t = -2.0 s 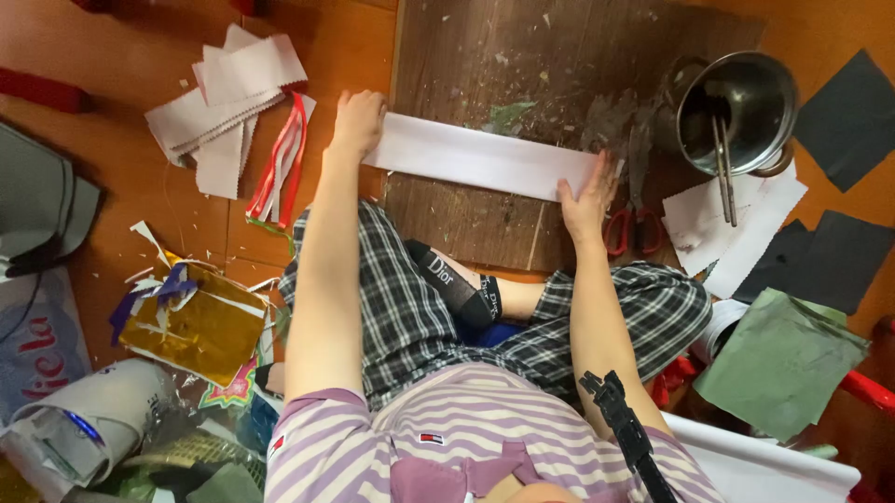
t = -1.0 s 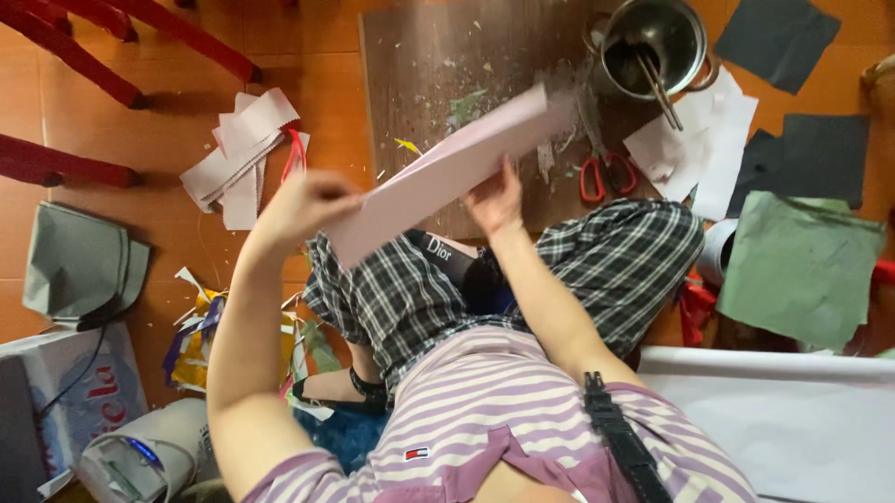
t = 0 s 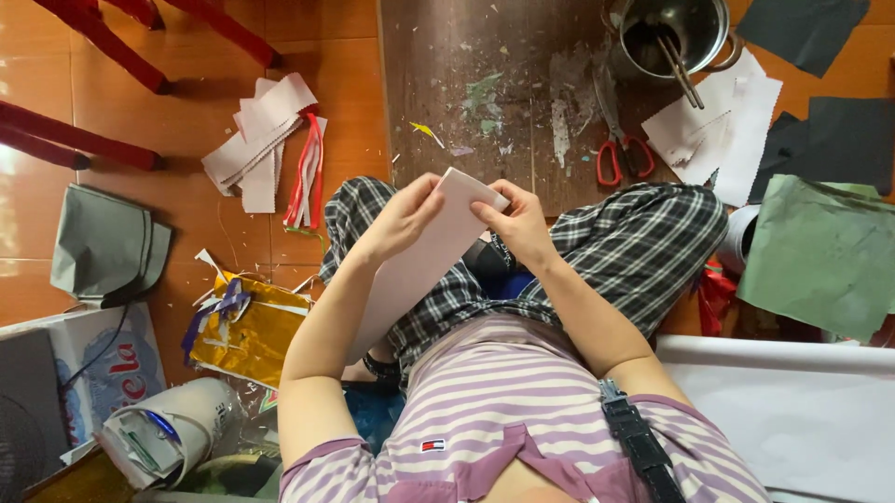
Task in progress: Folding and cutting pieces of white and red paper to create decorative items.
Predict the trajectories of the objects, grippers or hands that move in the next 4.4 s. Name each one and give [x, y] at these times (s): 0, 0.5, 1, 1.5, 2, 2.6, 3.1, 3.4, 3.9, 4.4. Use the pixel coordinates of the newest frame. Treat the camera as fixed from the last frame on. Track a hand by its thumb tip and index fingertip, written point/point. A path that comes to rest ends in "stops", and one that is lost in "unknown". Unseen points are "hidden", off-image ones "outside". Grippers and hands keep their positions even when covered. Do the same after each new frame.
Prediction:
folded white paper strip: [420, 258] [420, 259] [425, 241] [432, 251] [440, 254] [442, 264] [440, 267] [444, 269] [440, 262] [424, 255]
red-handled scissors: [618, 140] [618, 140] [574, 149] [568, 272] [568, 271] [561, 259] [559, 256] [561, 252] [559, 215] [612, 150]
left hand: [445, 197]/[454, 195] [445, 186]/[447, 190] [445, 184]/[448, 194] [479, 178]/[480, 193] [492, 184]/[493, 203] [498, 192]/[500, 207] [503, 195]/[507, 211] [504, 198]/[506, 215] [489, 192]/[500, 200] [438, 193]/[448, 199]
right hand: [475, 205]/[476, 202] [520, 179]/[517, 188] [567, 156]/[585, 128] [554, 290]/[548, 257] [544, 284]/[544, 251] [540, 270]/[550, 257] [535, 258]/[541, 250] [541, 254]/[531, 238] [535, 201]/[537, 192] [525, 174]/[530, 148]

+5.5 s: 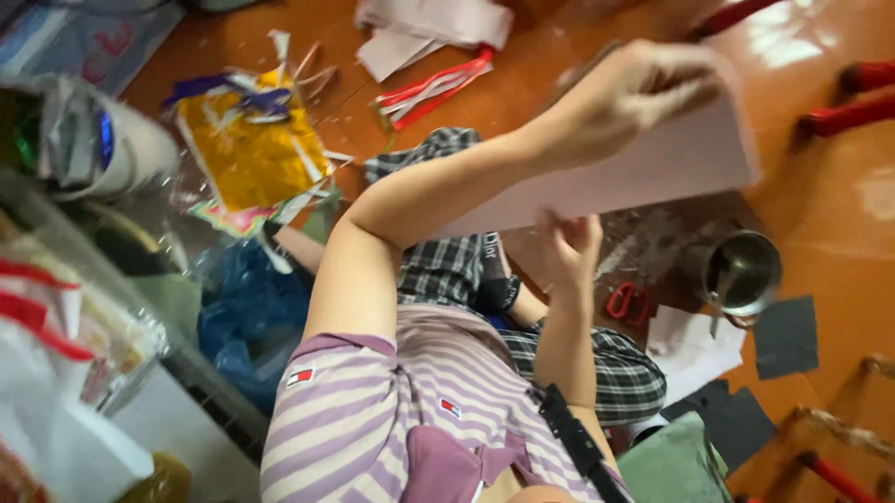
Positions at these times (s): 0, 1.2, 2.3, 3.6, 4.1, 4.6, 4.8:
folded white paper strip: [615, 170] [725, 169] [599, 265] [599, 272] [579, 268] [648, 281] [651, 278]
left hand: [718, 91]/[721, 102] [659, 162]/[660, 166] [640, 179]/[664, 186] [622, 261]/[615, 252] [621, 244]/[606, 240] [594, 221]/[604, 208] [607, 216]/[604, 211]
right hand: [548, 211]/[559, 192] [723, 223]/[708, 219] [698, 233]/[691, 227] [645, 264]/[651, 252] [639, 257]/[635, 265] [716, 332]/[690, 329] [718, 334]/[692, 333]

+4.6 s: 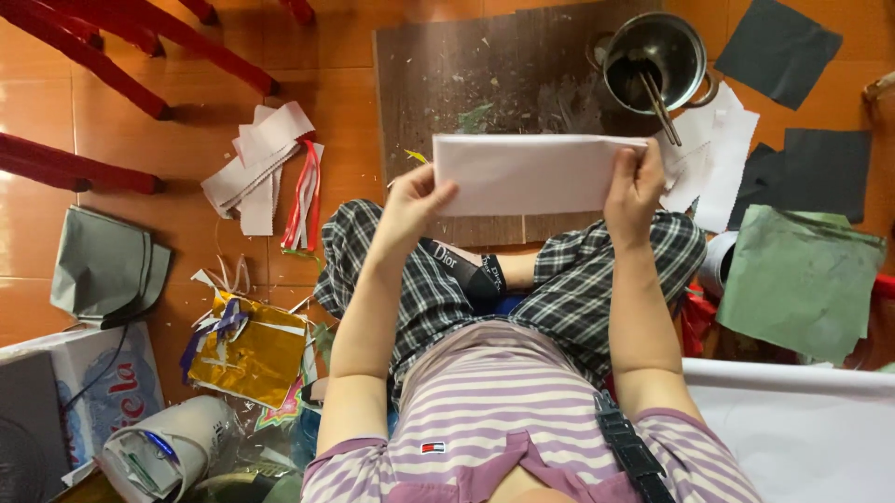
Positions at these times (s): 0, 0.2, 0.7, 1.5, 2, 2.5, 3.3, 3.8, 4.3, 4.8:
folded white paper strip: [538, 175] [534, 172] [514, 202] [526, 168] [500, 173] [490, 187] [504, 195] [509, 196] stops
red-handled scissors: [604, 168] [604, 168] [604, 168] [630, 184] [639, 190] [630, 185] [519, 235] [520, 238] [525, 234] [524, 228]
left hand: [453, 184]/[454, 166] [453, 173]/[456, 167] [435, 169]/[443, 182] [468, 177]/[491, 172] [468, 188]/[471, 187] [473, 202]/[471, 197] [484, 208]/[484, 207] [491, 209]/[493, 209] [494, 211]/[494, 211] [496, 214]/[498, 215]
right hand: [624, 152]/[615, 165] [622, 154]/[614, 169] [597, 184]/[592, 194] [633, 157]/[619, 144] [640, 174]/[646, 158] [616, 216]/[638, 176] [507, 233]/[495, 250] [501, 250]/[501, 253] [507, 243]/[504, 248] [507, 243]/[508, 244]

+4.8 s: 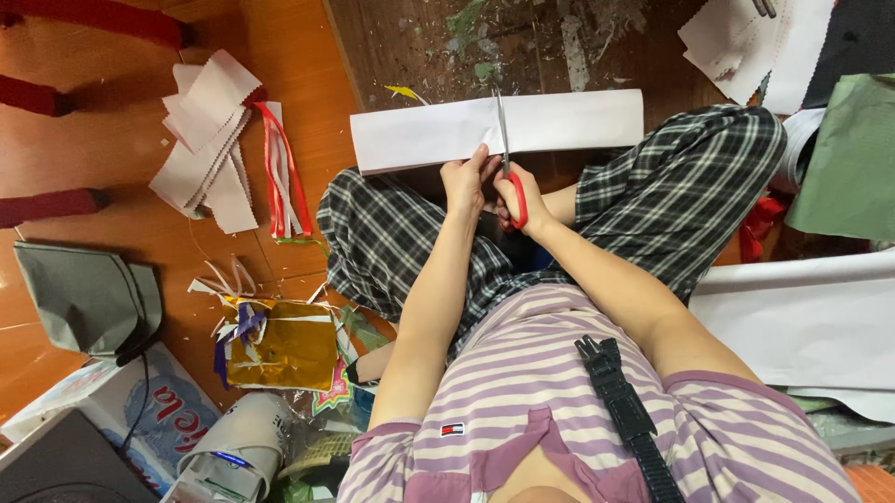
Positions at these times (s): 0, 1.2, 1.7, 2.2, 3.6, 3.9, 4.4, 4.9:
folded white paper strip: [496, 127] [503, 127] [415, 133] [447, 70] outside outside outside [437, 185]
red-handled scissors: [508, 170] [510, 154] [504, 170] [490, 191] [370, 218] stops
short folded white paper piece: hidden hidden [569, 116] [569, 116] [501, 131] [465, 183] [471, 235] [455, 299]
left hand: [482, 145]/[484, 145] [486, 150]/[484, 147] [472, 144]/[470, 139] [435, 178]/[432, 161] outside outside outside [419, 230]/[423, 209]
right hand: [497, 180]/[498, 181] [501, 165]/[497, 175] [494, 171]/[500, 181] [473, 179]/[479, 145] [528, 115]/[518, 107] [480, 185]/[480, 137] [501, 227]/[508, 205] [469, 202]/[465, 195]

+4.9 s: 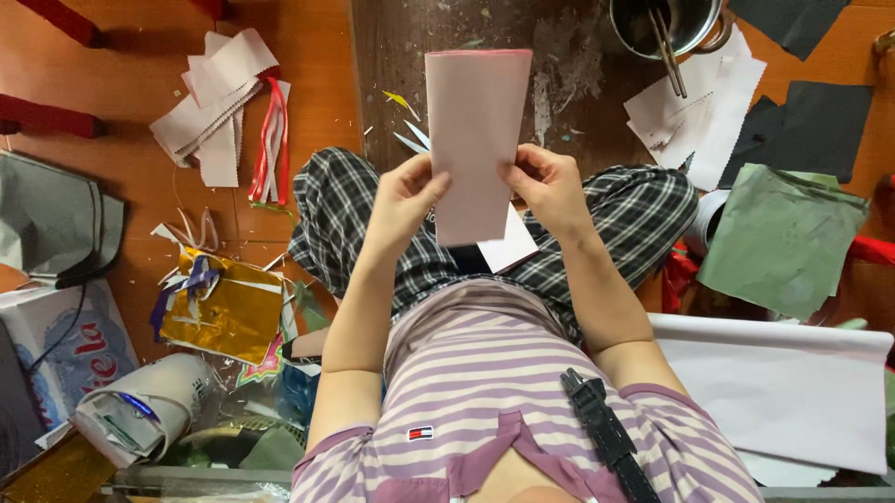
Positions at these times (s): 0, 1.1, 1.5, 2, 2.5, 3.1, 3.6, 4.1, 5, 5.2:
folded white paper strip: [475, 142] [494, 229] [518, 173] [518, 151] [495, 138] [485, 145] [486, 148] [487, 159] [498, 192] [497, 192]
left hand: [451, 179]/[455, 163] [451, 208]/[458, 203] [465, 195]/[464, 164] [478, 191]/[479, 192] [466, 178]/[461, 180] [477, 165]/[464, 134] [481, 161]/[483, 152] [463, 134]/[469, 128] [476, 163]/[481, 162] [471, 162]/[479, 162]
right hand: [501, 163]/[496, 159] [533, 196]/[532, 197] [570, 154]/[565, 159] [577, 135]/[581, 90] [509, 162]/[514, 150] [503, 173]/[503, 149] [514, 154]/[501, 160] [507, 172]/[504, 168] [513, 151]/[511, 158] [517, 148]/[508, 160]

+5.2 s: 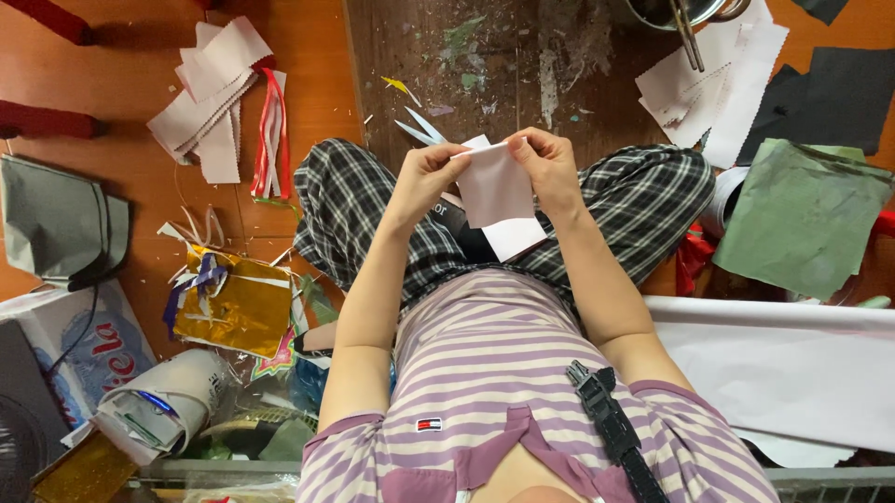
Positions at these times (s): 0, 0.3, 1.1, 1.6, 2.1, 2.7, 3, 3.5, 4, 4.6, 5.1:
folded white paper strip: [494, 184] [494, 186] [450, 139] [405, 129] [417, 127] [408, 127] [411, 131] [432, 134] [505, 181] [509, 207] [508, 214]
red-handled scissors: [422, 131] [422, 131] [422, 131] [453, 149] [470, 159] [477, 152] [478, 149] [498, 123] [500, 126] [539, 134] [551, 133]
short folded white paper piece: [512, 236] [512, 236] [512, 236] [481, 182] [472, 221] stops
left hand: [466, 154]/[474, 153] [461, 160]/[470, 155] [420, 151]/[411, 121] [391, 136]/[401, 138] [403, 136]/[409, 136] [404, 140]/[404, 128] [398, 134]/[403, 120] [419, 141]/[421, 128] [492, 181]/[499, 170] [501, 205]/[513, 197] [498, 216]/[512, 208]
right hand: [512, 139]/[504, 150] [509, 137]/[501, 150] [485, 142]/[475, 125] [506, 168]/[507, 152] [486, 178]/[490, 160] [491, 145]/[483, 134] [502, 149]/[497, 113] [541, 136]/[531, 95] [525, 149]/[528, 138] [557, 129]/[565, 107] [550, 138]/[555, 124]

